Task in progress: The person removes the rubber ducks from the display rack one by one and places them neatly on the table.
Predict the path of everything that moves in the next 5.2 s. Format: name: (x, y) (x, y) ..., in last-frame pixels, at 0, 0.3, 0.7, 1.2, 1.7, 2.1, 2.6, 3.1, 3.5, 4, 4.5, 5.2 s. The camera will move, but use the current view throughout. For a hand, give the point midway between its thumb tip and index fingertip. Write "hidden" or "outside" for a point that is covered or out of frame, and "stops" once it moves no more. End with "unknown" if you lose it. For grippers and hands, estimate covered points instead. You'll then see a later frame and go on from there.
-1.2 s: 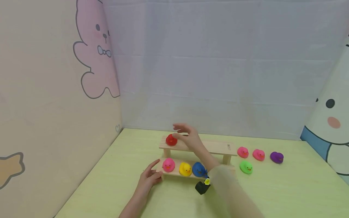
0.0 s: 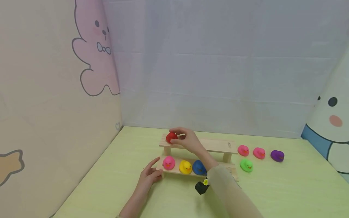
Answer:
red rubber duck: (172, 138) (172, 138) (172, 138) (172, 136) (182, 135) (200, 134) (231, 135) (252, 145) (261, 155) (265, 164) (264, 167) (264, 168)
right hand: (170, 136) (170, 136) (170, 136) (170, 135) (181, 134) (200, 133) (232, 135) (253, 145) (263, 154) (265, 164) (264, 167) (264, 168)

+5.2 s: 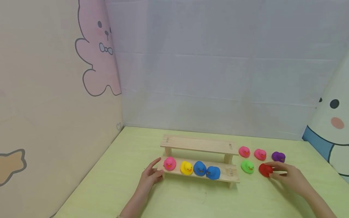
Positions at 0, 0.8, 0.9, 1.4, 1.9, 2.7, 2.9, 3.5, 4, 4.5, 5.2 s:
blue rubber duck: (214, 173) (214, 173) (214, 173) (214, 173) (214, 173) (214, 173) (214, 173) (214, 172) (214, 171) (214, 170) (239, 161)
right hand: (265, 170) (263, 161) (261, 157) (238, 155) (212, 168) (207, 172) (208, 173) (212, 171) (211, 171) (212, 171) (241, 162)

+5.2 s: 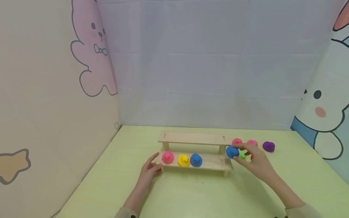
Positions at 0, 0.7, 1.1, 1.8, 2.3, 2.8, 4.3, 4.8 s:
blue rubber duck: (232, 152) (272, 149) (274, 157) stops
right hand: (234, 153) (273, 148) (275, 155) (275, 158) (275, 158) (276, 159) (276, 157) (267, 146)

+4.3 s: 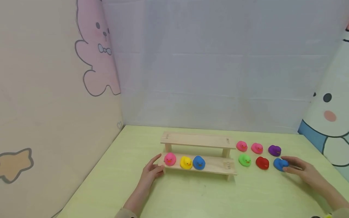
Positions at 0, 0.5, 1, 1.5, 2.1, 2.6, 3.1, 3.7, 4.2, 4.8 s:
blue rubber duck: (199, 162) (199, 162) (199, 162) (199, 162) (199, 162) (199, 163) (202, 163) (212, 165) (229, 167) (248, 166)
right hand: (282, 162) (273, 150) (241, 144) (216, 148) (201, 159) (197, 163) (200, 163) (212, 165) (229, 168) (249, 169)

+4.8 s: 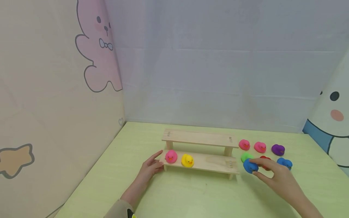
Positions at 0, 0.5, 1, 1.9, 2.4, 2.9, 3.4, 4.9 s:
blue rubber duck: (251, 166) (252, 172) (252, 177) stops
right hand: (251, 168) (252, 173) (253, 177) (253, 178) (253, 178) (251, 171) (234, 161) (186, 161)

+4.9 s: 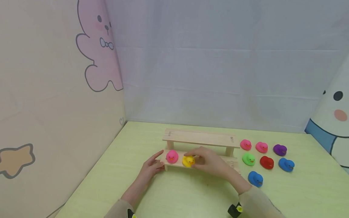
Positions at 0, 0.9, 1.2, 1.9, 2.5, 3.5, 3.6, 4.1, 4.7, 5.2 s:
yellow rubber duck: (189, 161) (189, 162) (192, 163) (208, 165) (226, 166) (259, 169) (262, 170) (271, 173) (273, 181) (274, 181)
right hand: (187, 161) (188, 161) (191, 163) (207, 166) (225, 165) (260, 170) (262, 171) (269, 174) (272, 182) (273, 182)

